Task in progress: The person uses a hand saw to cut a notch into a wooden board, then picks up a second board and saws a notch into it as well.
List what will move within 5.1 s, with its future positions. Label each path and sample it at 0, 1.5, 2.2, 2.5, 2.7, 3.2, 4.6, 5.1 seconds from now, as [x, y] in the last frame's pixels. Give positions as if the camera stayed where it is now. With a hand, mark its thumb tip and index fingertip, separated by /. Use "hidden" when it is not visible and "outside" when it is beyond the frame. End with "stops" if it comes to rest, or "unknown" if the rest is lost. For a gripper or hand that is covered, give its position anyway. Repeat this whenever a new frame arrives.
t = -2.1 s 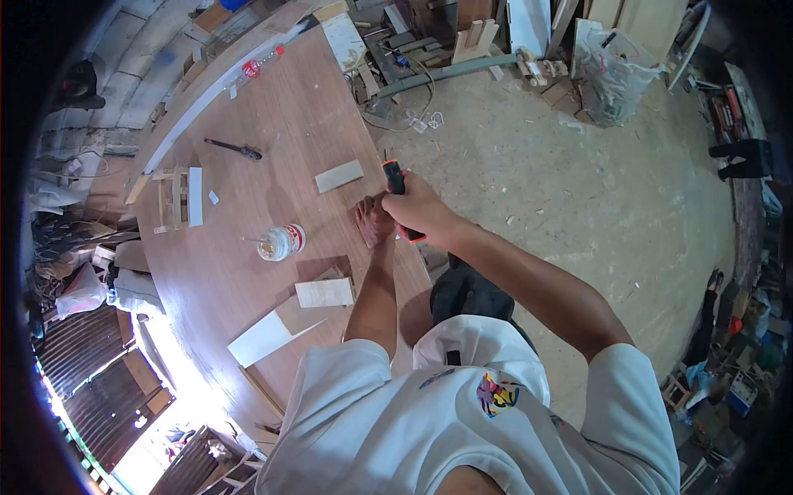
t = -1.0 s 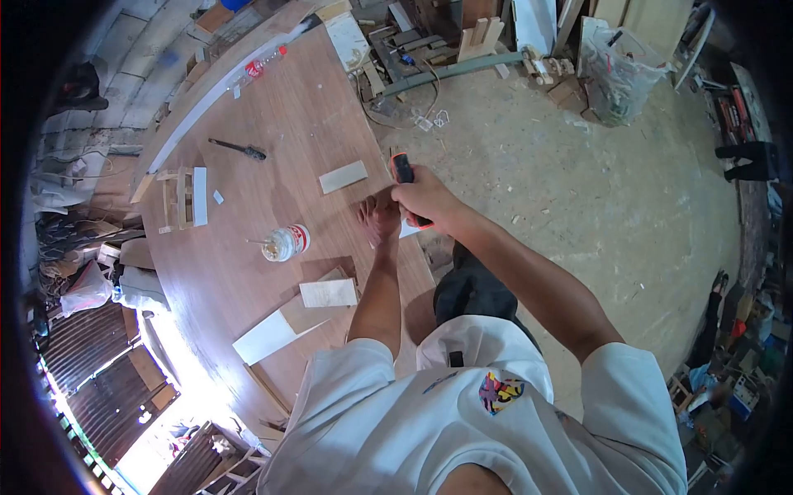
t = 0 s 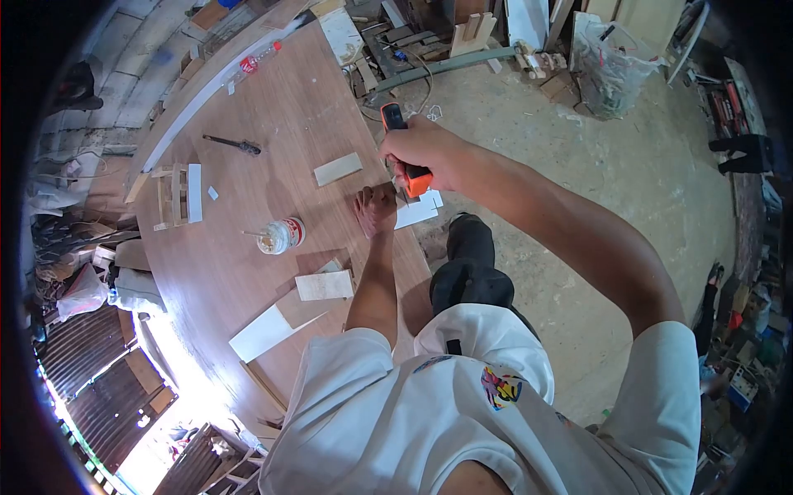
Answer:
hand saw with orange and black handle: [406, 167] [414, 203] [503, 191] [549, 220] [541, 237] [522, 255] [595, 266] [610, 269]
pale notched wooden board: [408, 214] [408, 214] [408, 214] [407, 221] [405, 221] [419, 225] [583, 382] [615, 420]
left hand: [385, 190]/[382, 192] [383, 198]/[384, 189] [388, 194]/[383, 191] [403, 233]/[388, 196] [399, 228]/[385, 193] [403, 228]/[394, 198] [498, 317]/[508, 244] [488, 321]/[507, 249]
right hand: [379, 154]/[389, 150] [412, 261]/[417, 261] [500, 253]/[506, 254] [534, 270]/[539, 272] [528, 276]/[532, 280] [516, 289]/[518, 292] [554, 346]/[570, 363] [565, 341]/[575, 359]

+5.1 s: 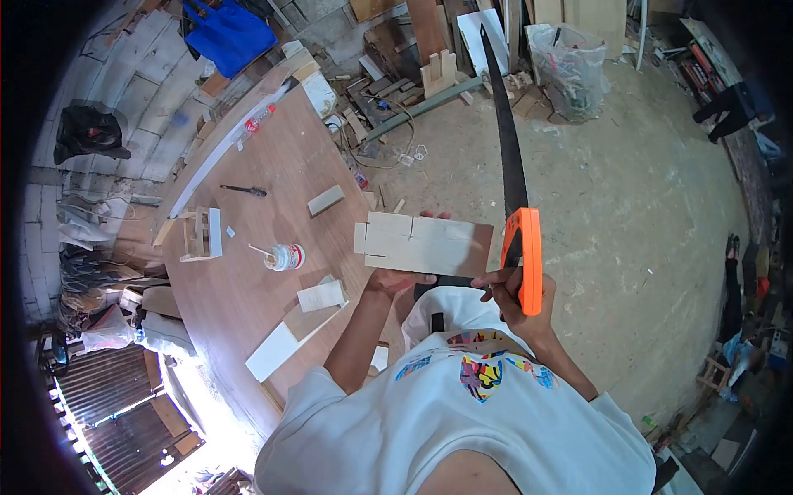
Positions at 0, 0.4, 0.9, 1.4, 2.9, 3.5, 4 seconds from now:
hand saw with orange and black handle: [517, 204] [515, 205] [518, 204] [515, 202] [424, 236] [393, 238] [376, 234]
pale notched wooden board: [423, 244] [421, 240] [425, 239] [422, 236] [376, 237] [382, 234] [382, 231]
left hand: [418, 274]/[429, 216] [438, 279]/[424, 208] [447, 275]/[422, 206] [442, 273]/[417, 204] [380, 255]/[371, 225] [371, 219]/[368, 220] [371, 215]/[368, 218]
right hand: [496, 284]/[511, 298] [497, 283]/[508, 296] [501, 276]/[503, 287] [496, 275]/[498, 286] [427, 284]/[438, 288] [405, 297]/[407, 283] [394, 292]/[390, 272]

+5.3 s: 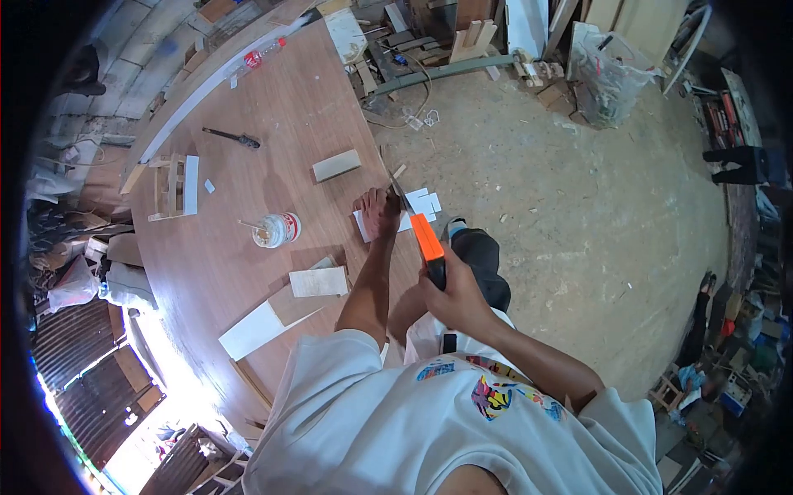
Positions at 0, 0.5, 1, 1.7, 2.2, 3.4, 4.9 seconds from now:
hand saw with orange and black handle: [418, 218] [411, 216] [411, 206] [416, 226] [421, 227] [411, 204] [431, 203]
right hand: [423, 276]/[425, 265] [417, 274]/[417, 260] [421, 260]/[421, 248] [422, 288]/[423, 276] [426, 290]/[427, 279] [418, 257]/[420, 250] [439, 234]/[439, 223]

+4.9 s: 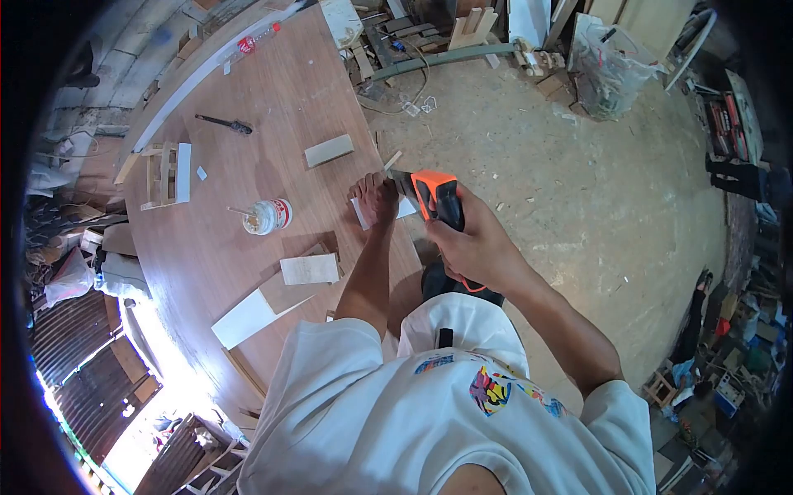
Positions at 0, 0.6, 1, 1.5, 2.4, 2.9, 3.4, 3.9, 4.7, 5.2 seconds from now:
hand saw with orange and black handle: [421, 188] [408, 178] [417, 170] [395, 167] [399, 157] [427, 174] [393, 155] [433, 193] [402, 159] [404, 167]
right hand: [430, 221]/[430, 209] [404, 197]/[404, 188] [414, 192]/[414, 184] [394, 182]/[392, 172] [394, 171]/[395, 167] [435, 187]/[436, 179] [391, 172]/[390, 169] [442, 219]/[447, 213] [399, 179]/[400, 176] [407, 183]/[406, 179]

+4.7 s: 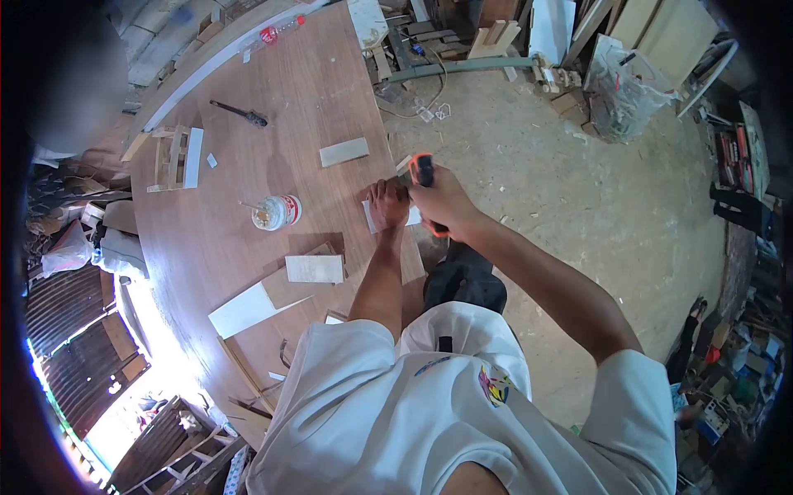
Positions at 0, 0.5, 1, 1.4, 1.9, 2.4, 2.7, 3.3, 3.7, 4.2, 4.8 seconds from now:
hand saw with orange and black handle: [420, 172] [421, 180] [416, 177] [415, 177] [414, 176] [421, 193] [421, 209] [486, 207] [517, 205] [476, 167] [433, 174]
left hand: [401, 188]/[396, 186] [400, 189]/[396, 186] [404, 194]/[399, 188] [401, 192]/[398, 187] [402, 190]/[397, 185] [400, 187]/[397, 186] [399, 188]/[396, 186] [399, 185]/[394, 186] [389, 172]/[385, 175] stops
right hand: [416, 191]/[417, 188] [423, 195]/[422, 191] [413, 193]/[415, 188] [402, 167]/[403, 167] [413, 202]/[417, 198] [419, 249]/[424, 243] [415, 261]/[422, 259] [471, 271]/[473, 274] [517, 257]/[516, 263] [483, 237]/[489, 220] [441, 245]/[444, 222]

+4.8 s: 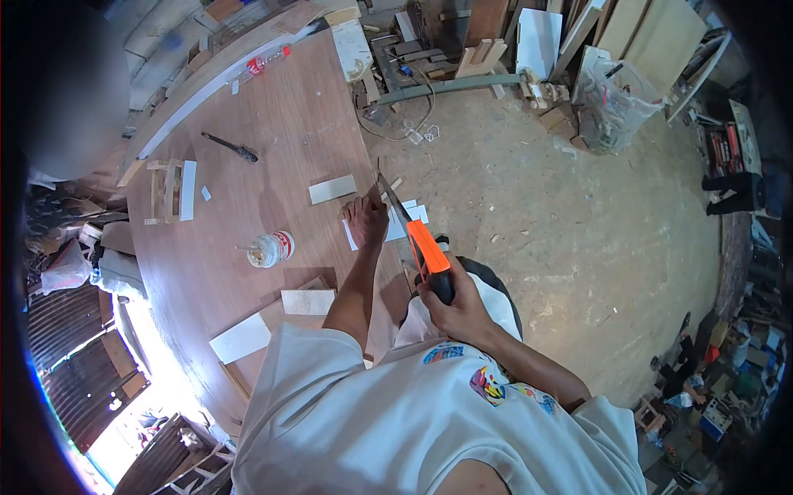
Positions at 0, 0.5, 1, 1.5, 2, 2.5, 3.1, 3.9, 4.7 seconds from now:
hand saw with orange and black handle: [413, 225] [412, 228] [403, 203] [387, 201] [375, 210] [385, 183] [393, 173] [382, 176] [411, 177]
right hand: [421, 293]/[424, 271] [419, 298]/[419, 272] [386, 226]/[391, 209] [366, 194]/[368, 195] [351, 194]/[356, 194] [375, 193]/[375, 200] [374, 197]/[381, 190] [375, 188]/[374, 187] [381, 200]/[400, 195]

